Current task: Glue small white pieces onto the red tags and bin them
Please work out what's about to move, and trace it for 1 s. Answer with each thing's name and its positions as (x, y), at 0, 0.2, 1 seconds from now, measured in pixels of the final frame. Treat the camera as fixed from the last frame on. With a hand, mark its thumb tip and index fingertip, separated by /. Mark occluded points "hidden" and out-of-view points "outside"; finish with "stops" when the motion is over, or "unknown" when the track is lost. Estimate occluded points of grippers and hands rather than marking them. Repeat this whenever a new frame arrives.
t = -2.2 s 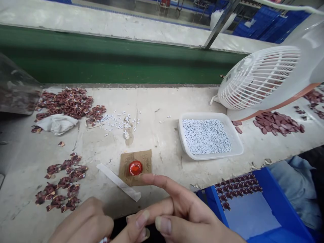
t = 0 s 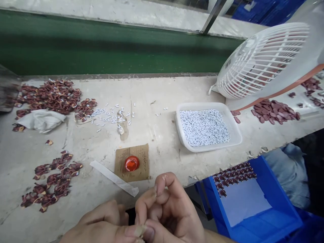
small white piece: hidden (143, 216) (148, 169)
right hand: outside/(156, 201) (145, 216)/(153, 183) (154, 163)/(164, 157)

